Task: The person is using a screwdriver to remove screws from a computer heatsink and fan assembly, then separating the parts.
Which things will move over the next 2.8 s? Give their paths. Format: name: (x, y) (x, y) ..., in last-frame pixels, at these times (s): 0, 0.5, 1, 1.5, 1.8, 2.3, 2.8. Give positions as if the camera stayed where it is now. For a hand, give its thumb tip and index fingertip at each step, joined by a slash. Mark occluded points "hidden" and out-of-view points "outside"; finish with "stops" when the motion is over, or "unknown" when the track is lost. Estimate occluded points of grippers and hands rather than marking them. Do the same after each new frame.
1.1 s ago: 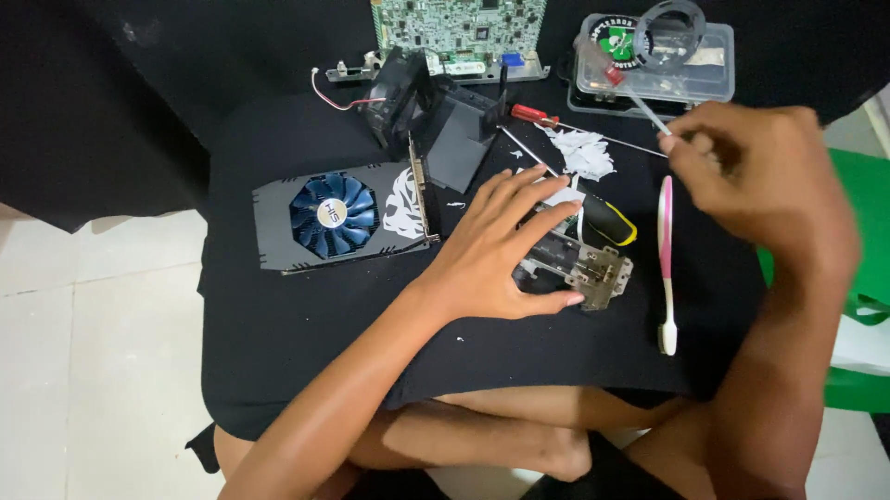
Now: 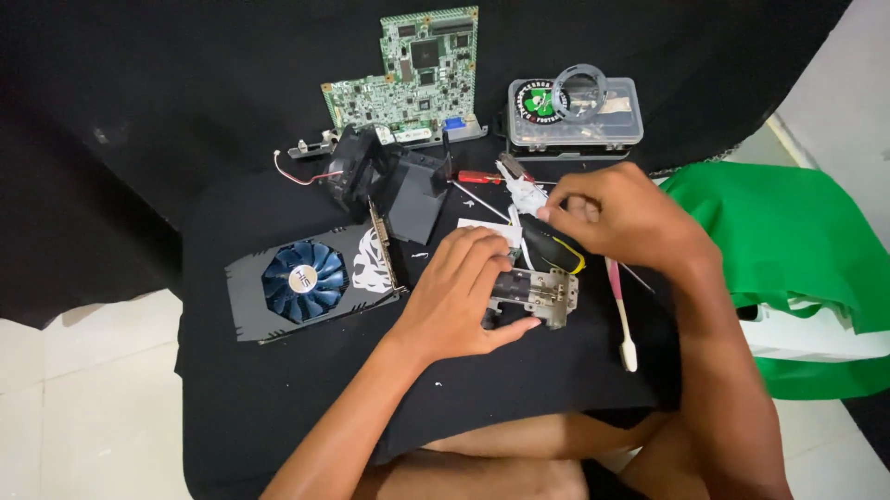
long screwdriver with clear and red handle: (567, 215) (568, 215) (706, 72) (717, 99) (708, 98) (740, 95) (707, 97)
left hand: (536, 318)/(509, 270) (541, 333)/(516, 274) (412, 250)/(447, 213) (431, 241)/(472, 216) (438, 241)/(468, 216) (477, 250)/(480, 215) (482, 252)/(484, 219)
right hand: (556, 223)/(553, 219) (572, 225)/(577, 222) (666, 114)/(674, 116) (667, 123)/(677, 114) (663, 123)/(672, 116) (680, 116)/(693, 110) (662, 121)/(671, 115)

